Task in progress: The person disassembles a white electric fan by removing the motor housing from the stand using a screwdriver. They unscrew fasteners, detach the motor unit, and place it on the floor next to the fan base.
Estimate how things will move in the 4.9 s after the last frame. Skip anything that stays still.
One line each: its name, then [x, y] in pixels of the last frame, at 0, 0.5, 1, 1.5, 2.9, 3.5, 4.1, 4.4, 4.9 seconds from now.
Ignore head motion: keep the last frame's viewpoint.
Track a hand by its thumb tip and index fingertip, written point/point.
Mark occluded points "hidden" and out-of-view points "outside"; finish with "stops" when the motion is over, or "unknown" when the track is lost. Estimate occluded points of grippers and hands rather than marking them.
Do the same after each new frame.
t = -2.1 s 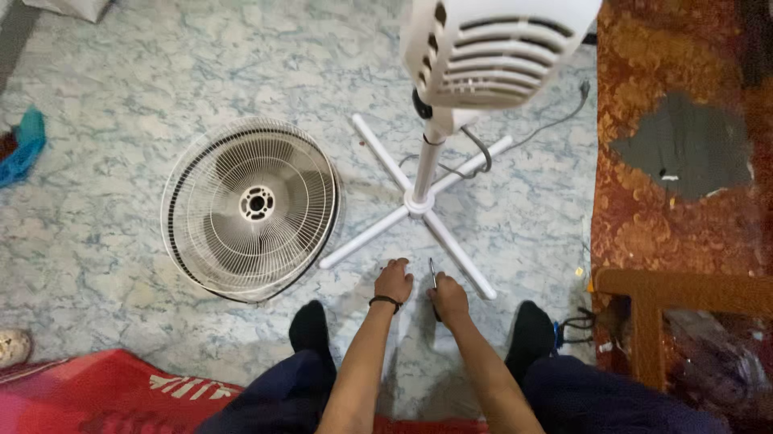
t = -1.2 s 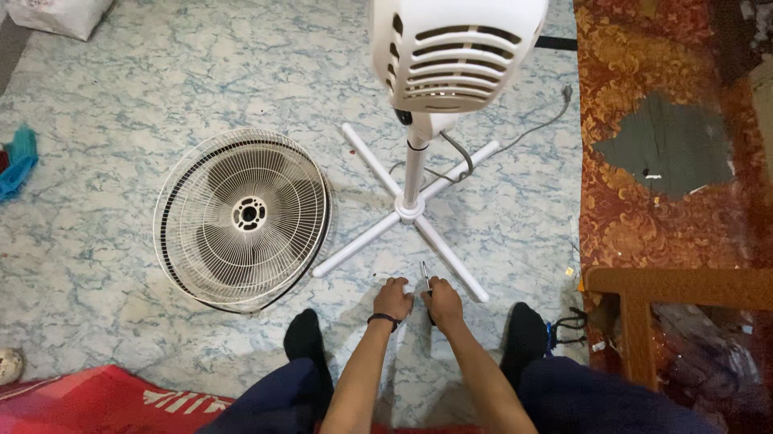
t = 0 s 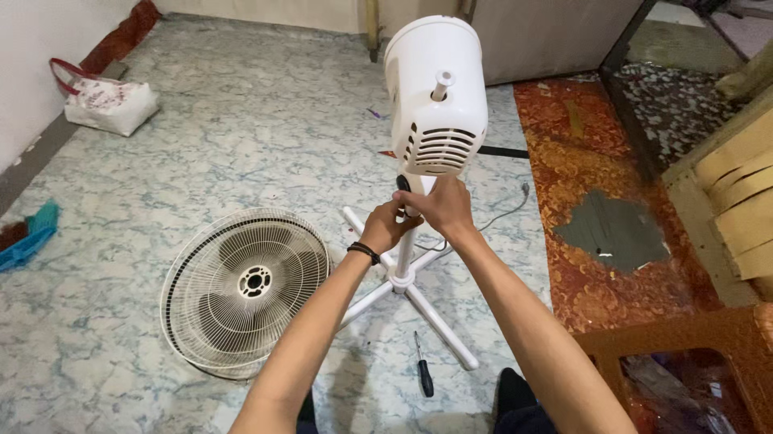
white fan motor housing: [436, 102] [444, 110] [454, 84] [453, 81] [666, 91] [639, 140] [594, 183] [562, 213] [520, 283]
left hand: [422, 220]/[414, 211] [422, 220]/[414, 208] [421, 213]/[414, 212] [419, 213]/[416, 211] [420, 219]/[414, 209] [430, 223]/[406, 192] [459, 235]/[421, 192] [484, 246]/[456, 215] [471, 326]/[471, 341]
right hand: [397, 196]/[418, 184] [402, 177]/[414, 167] [404, 158]/[419, 143] [406, 160]/[419, 134] [535, 139]/[547, 129] [537, 213]/[554, 202] [543, 270]/[549, 274] [515, 294]/[515, 293] [477, 341]/[473, 335]

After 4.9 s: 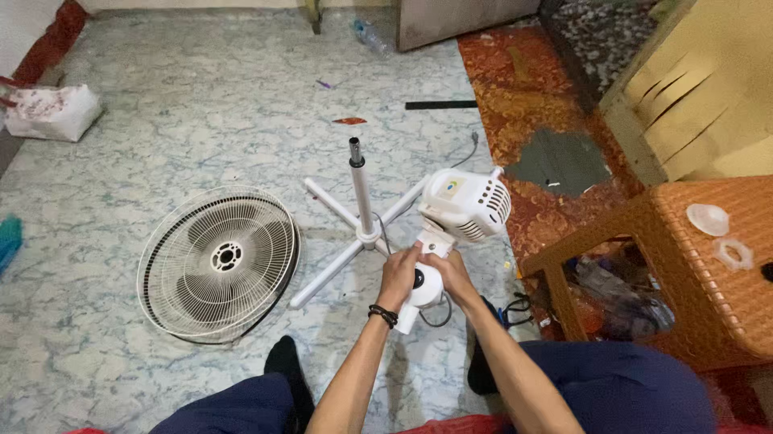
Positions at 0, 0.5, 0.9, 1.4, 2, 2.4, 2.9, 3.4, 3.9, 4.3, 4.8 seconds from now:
white fan motor housing: [460, 207] [453, 218] [466, 182] [441, 185] [424, 191] [434, 192] [416, 202] [392, 213] [368, 207] [319, 214] [313, 218]
left hand: [417, 245]/[420, 260] [419, 268]/[421, 265] [411, 238]/[428, 230] [416, 233]/[428, 244] [407, 236]/[419, 234] [406, 239]/[413, 227] [405, 247]/[408, 235] [398, 249]/[398, 244] [368, 255]/[366, 245] [336, 248]/[335, 242] [327, 247]/[329, 243]
right hand: [425, 259]/[422, 256] [427, 270]/[420, 269] [435, 245]/[432, 225] [424, 255]/[424, 229] [414, 266]/[415, 229] [420, 264]/[419, 229] [418, 268]/[410, 244] [405, 272]/[399, 238] [424, 250]/[422, 247] [416, 312]/[419, 312] [392, 315]/[408, 301]

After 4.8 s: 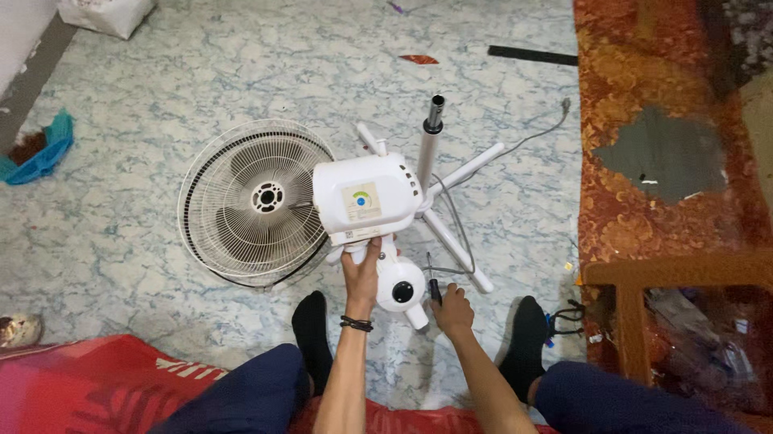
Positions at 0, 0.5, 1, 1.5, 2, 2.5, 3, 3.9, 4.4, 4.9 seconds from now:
white fan motor housing: [366, 200] [375, 200] [395, 198] [404, 217] [388, 223] [400, 227] [418, 237] stops
black-handled screwdriver: [435, 287] [454, 297] [516, 330] [523, 387] [476, 342] [479, 334] [486, 335] [489, 336] [486, 340] [502, 348]
left hand: [378, 239]/[379, 232] [367, 241]/[386, 233] [389, 248]/[410, 242] [396, 274]/[415, 263] [383, 278]/[402, 260] [391, 286]/[404, 262] [409, 293]/[402, 265] [413, 283]/[408, 266] stops
right hand: [431, 304]/[450, 291] [445, 297]/[460, 304] [516, 292]/[519, 289] [502, 315]/[494, 323] [479, 312]/[474, 326] [477, 311]/[474, 325] [477, 302]/[461, 326] [465, 320]/[474, 320] [476, 332]/[461, 302] [465, 318]/[464, 297]

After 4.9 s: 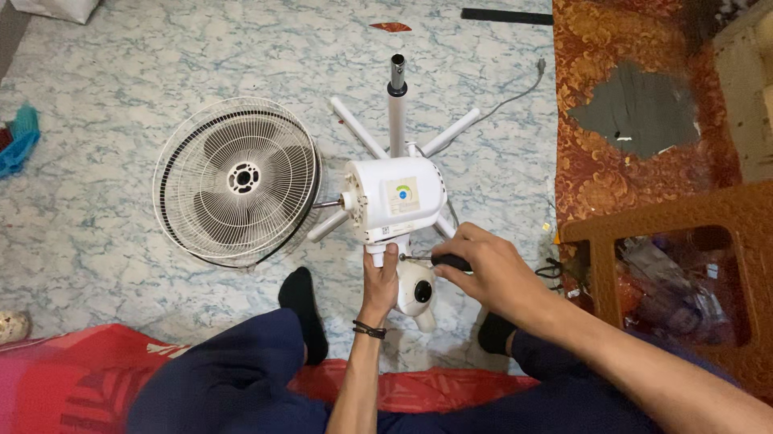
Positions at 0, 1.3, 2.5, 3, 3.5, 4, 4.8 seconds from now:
right hand: [439, 270]/[438, 251] [446, 262]/[450, 256] [447, 260]/[448, 251] [448, 251]/[450, 245] [447, 256]/[450, 250] [450, 256]/[458, 257] [447, 273]/[444, 252]

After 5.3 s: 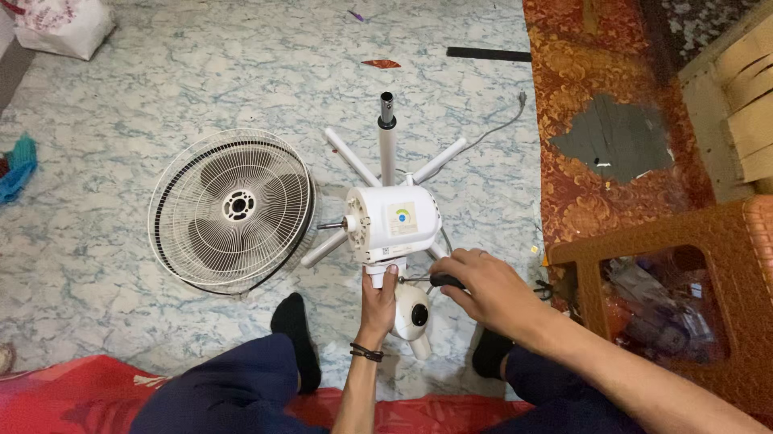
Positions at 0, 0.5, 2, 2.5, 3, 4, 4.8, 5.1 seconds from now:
right hand: [441, 291]/[435, 270] [438, 286]/[433, 270] [438, 292]/[436, 276] [444, 286]/[439, 270] [433, 295]/[428, 268] [441, 277]/[451, 281] [440, 279]/[449, 276] [443, 285]/[440, 269]

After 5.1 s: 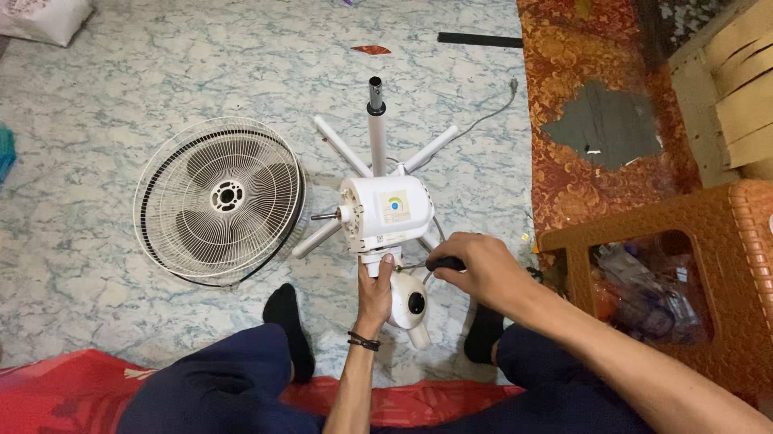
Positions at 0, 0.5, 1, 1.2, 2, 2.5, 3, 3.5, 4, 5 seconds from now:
right hand: [435, 274]/[432, 258] [436, 280]/[430, 264] [435, 281]/[432, 264] [425, 272]/[431, 259] [422, 261]/[424, 252] [429, 248]/[433, 240] [436, 259]/[440, 245] [434, 267]/[436, 252] stops

